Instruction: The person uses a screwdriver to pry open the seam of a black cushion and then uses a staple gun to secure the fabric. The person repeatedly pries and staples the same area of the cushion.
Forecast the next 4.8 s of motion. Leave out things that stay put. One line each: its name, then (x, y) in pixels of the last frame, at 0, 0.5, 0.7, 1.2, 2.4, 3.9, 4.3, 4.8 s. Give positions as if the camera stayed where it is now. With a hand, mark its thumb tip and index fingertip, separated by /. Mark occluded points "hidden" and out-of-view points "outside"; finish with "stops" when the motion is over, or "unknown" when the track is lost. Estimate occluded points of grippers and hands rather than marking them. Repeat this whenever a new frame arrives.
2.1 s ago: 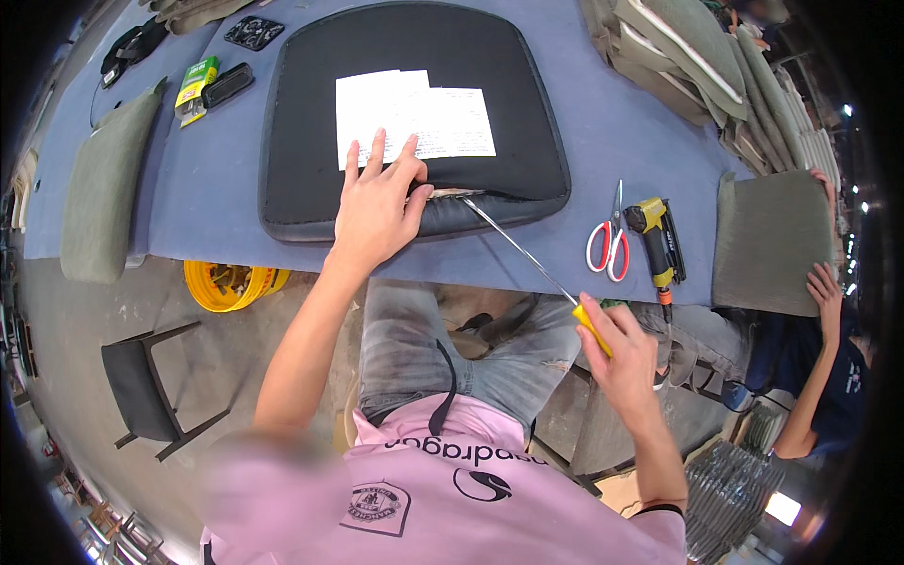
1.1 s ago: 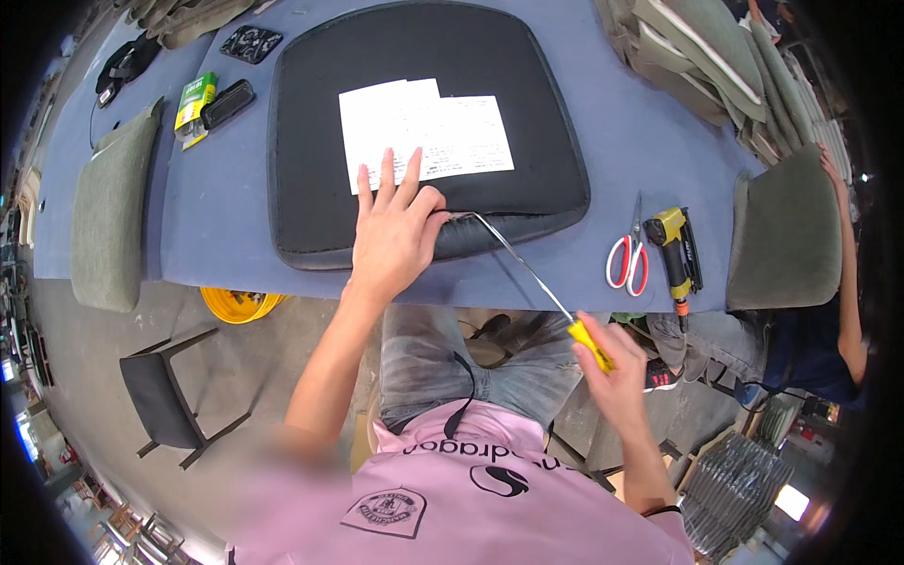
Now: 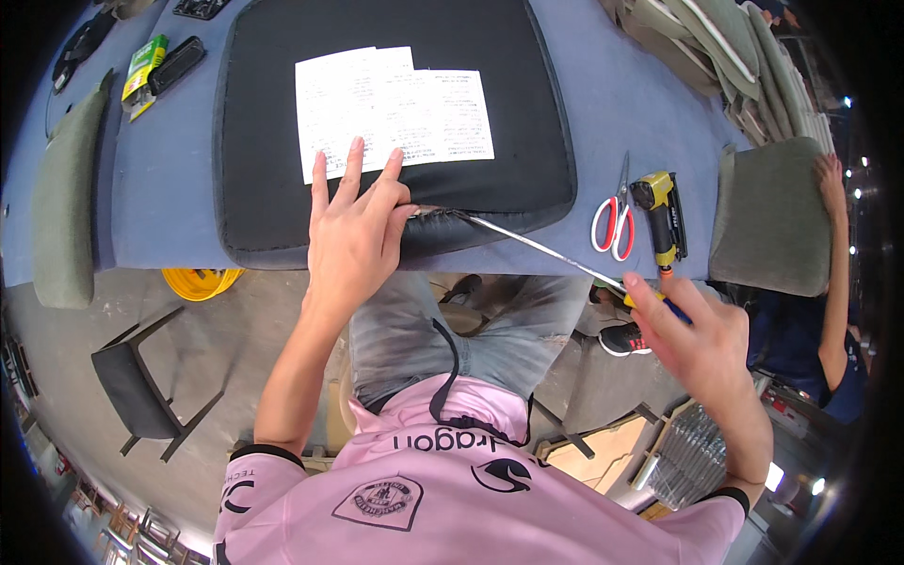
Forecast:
yellow-handled screwdriver: (586, 270) (507, 311) (548, 300) (586, 257) (563, 298) (580, 278) (514, 309) (560, 291)
left hand: (405, 204)/(402, 178) (405, 203)/(393, 194) (421, 190)/(410, 178) (437, 185)/(423, 179) (436, 211)/(423, 206) (445, 202)/(428, 196) (437, 199)/(437, 152) (433, 189)/(422, 178)
right hand: (648, 319)/(632, 281) (527, 365)/(520, 339) (559, 350)/(574, 313) (632, 305)/(625, 268) (595, 347)/(598, 312) (625, 327)/(621, 286) (536, 352)/(534, 324) (578, 342)/(588, 303)

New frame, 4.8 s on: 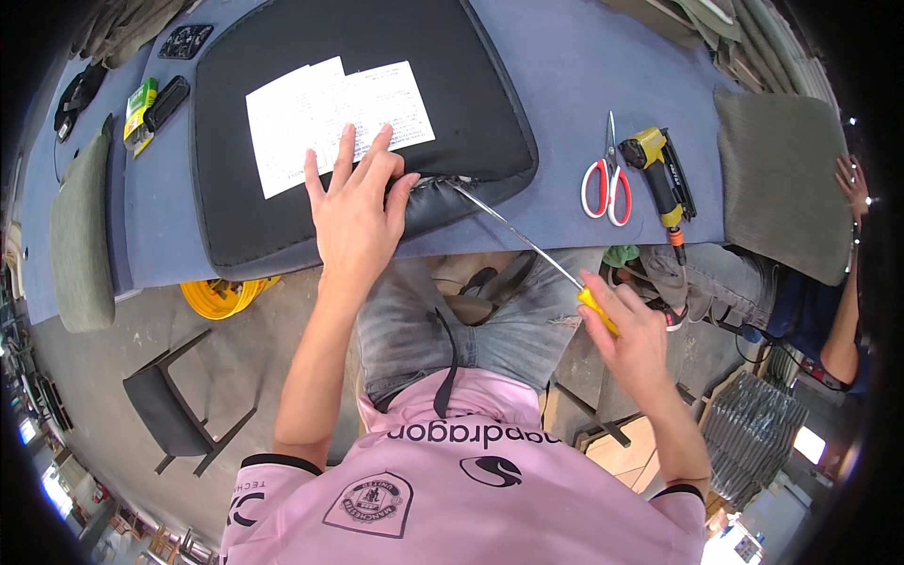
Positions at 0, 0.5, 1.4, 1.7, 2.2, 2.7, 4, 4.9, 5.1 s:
yellow-handled screwdriver: (554, 263) (583, 233) (573, 237) (566, 241) (550, 261) (581, 238) (532, 286) (533, 258) (533, 263)
black seat cushion with white labels: (359, 124) (355, 129) (355, 117) (353, 124) (358, 116) (355, 118) (336, 124) (349, 124) (348, 121)
left hand: (405, 176)/(393, 166) (408, 186)/(394, 185) (400, 176)/(388, 171) (403, 185)/(393, 183) (404, 172)/(407, 162) (402, 178)/(407, 149) (395, 192)/(393, 189) (408, 176)/(394, 177) (409, 174)/(395, 175)
right hand: (581, 315)/(584, 271) (645, 286)/(616, 230) (621, 287)/(609, 238) (602, 292)/(590, 244) (577, 313)/(584, 270) (629, 283)/(612, 236) (564, 318)/(554, 291) (561, 298)/(563, 283) (561, 302)/(562, 289)

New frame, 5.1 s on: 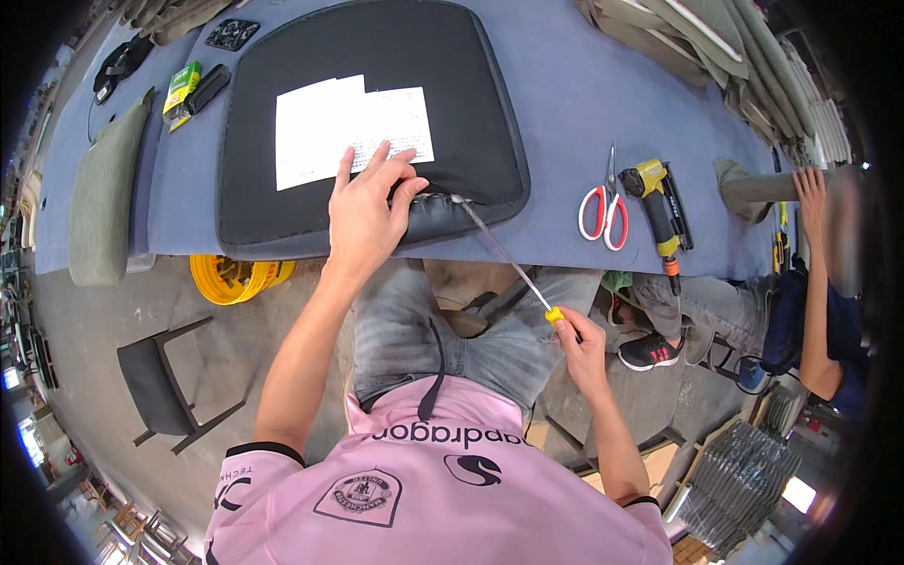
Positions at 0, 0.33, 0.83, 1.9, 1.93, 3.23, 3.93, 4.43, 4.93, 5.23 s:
yellow-handled screwdriver: (530, 282) (531, 284) (513, 302) (512, 292) (512, 292) (519, 295) (557, 316) (567, 336) (559, 349) (556, 349)
left hand: (419, 181)/(406, 181) (421, 183)/(407, 184) (420, 185)/(407, 185) (418, 187)/(403, 186) (419, 190)/(404, 189) (420, 182)/(408, 179) (452, 202)/(449, 192) (447, 207)/(443, 196) (435, 203)/(434, 196) (441, 199)/(437, 190)
right hand: (553, 322)/(555, 311) (553, 329)/(566, 311) (523, 352)/(541, 340) (525, 332)/(541, 321) (525, 334)/(543, 323) (533, 336)/(541, 323) (581, 340)/(585, 343) (603, 366)/(602, 367) (591, 374)/(591, 374) (586, 375)/(587, 375)

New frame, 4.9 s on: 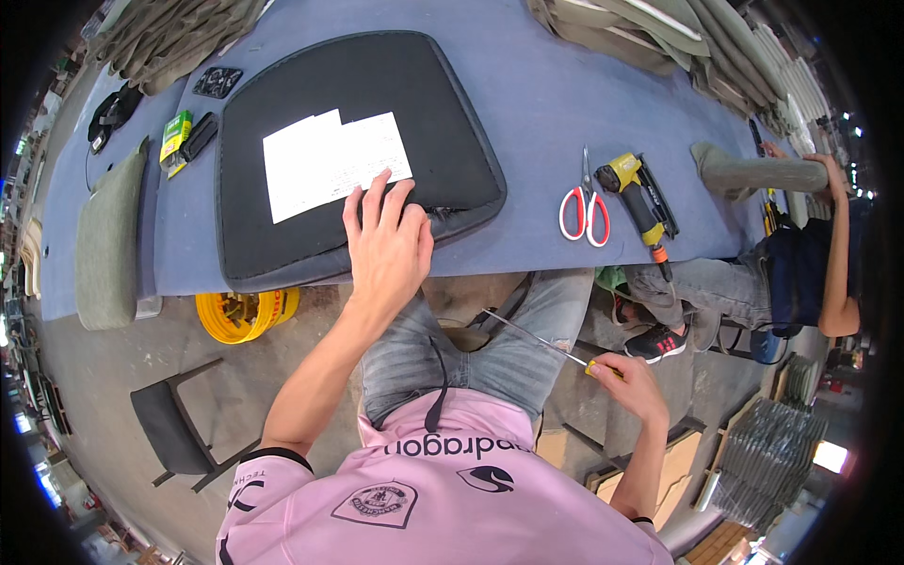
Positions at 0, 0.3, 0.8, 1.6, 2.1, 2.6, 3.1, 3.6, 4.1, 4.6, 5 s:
yellow-handled screwdriver: (559, 350) (557, 350) (559, 355) (572, 299) (523, 277) (518, 279) (495, 298) (493, 287) (499, 268) (508, 278) (494, 287)
left hand: (421, 224)/(419, 217) (426, 220)/(421, 212) (422, 222)/(420, 217) (418, 278)/(435, 250) (396, 202)/(385, 203) (397, 203)/(387, 203) (396, 202)/(387, 201) (397, 202)/(387, 201) (400, 193)/(388, 190) (400, 197)/(388, 197) (401, 200)/(388, 200)
right hand: (593, 369)/(595, 370) (589, 371)/(591, 372) (589, 377)/(591, 376) (602, 350)/(606, 322) (555, 323)/(559, 291) (550, 328)/(553, 293) (516, 332)/(502, 337) (518, 310)/(496, 325) (523, 306)/(523, 284) (535, 320)/(539, 294) (517, 338)/(524, 313)

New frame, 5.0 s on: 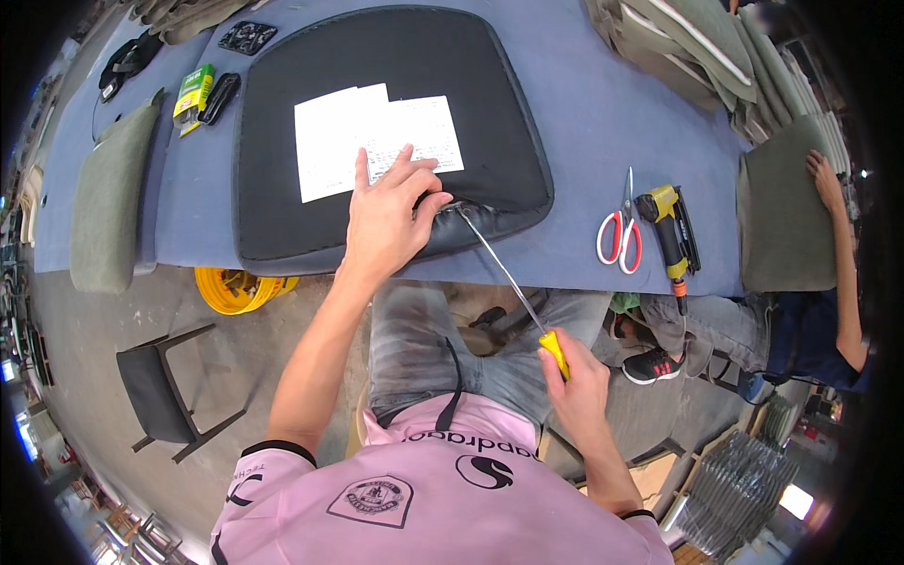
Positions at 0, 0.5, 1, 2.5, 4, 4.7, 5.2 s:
yellow-handled screwdriver: (524, 301) (516, 301) (503, 306) (498, 287) (520, 292) (519, 289) (505, 300)
left hand: (444, 197)/(430, 195) (440, 197)/(428, 194) (441, 192)/(427, 189) (438, 189)/(427, 188) (426, 197)/(415, 196) stops
right hand: (541, 355)/(551, 331) (534, 342)/(519, 351) (522, 335)/(506, 351) (515, 313)/(503, 339) (549, 331)/(545, 347) (545, 332)/(557, 316) (529, 330)/(528, 353)

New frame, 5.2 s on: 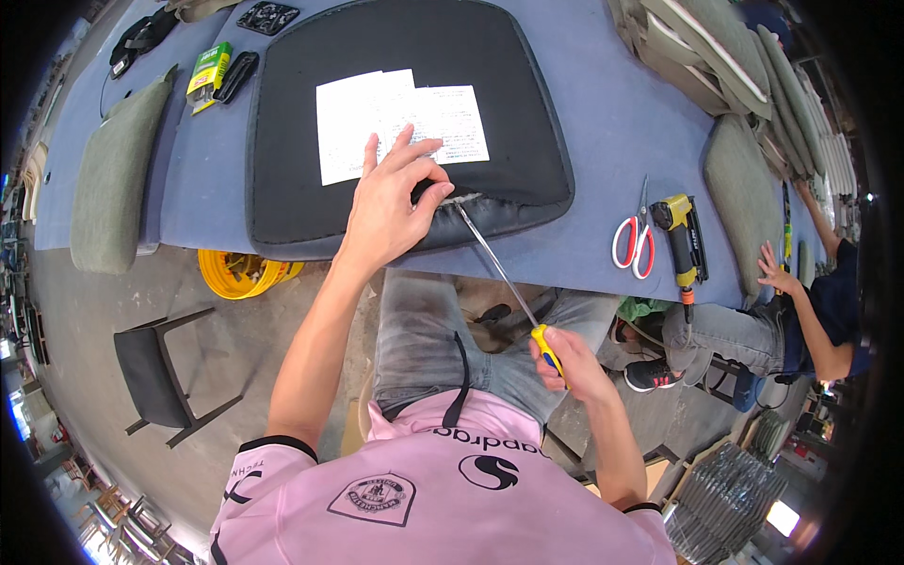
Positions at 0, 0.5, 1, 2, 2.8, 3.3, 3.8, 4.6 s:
yellow-handled screwdriver: (518, 298) (520, 288) (512, 295) (497, 298) (516, 286) (479, 283) (609, 339) (541, 317)
left hand: (444, 189)/(434, 188) (428, 191)/(415, 190) (430, 191)/(416, 190) (425, 185)/(416, 183) (429, 185)/(418, 185) (408, 162)/(408, 164) (449, 215)/(455, 196) (461, 194)/(467, 184)
right hand: (541, 330)/(538, 352) (542, 328)/(550, 317) (537, 345)/(547, 335) (514, 325)/(500, 347) (539, 332)/(555, 316) (496, 313)/(487, 329) (620, 338)/(614, 351) (574, 360)/(565, 350)

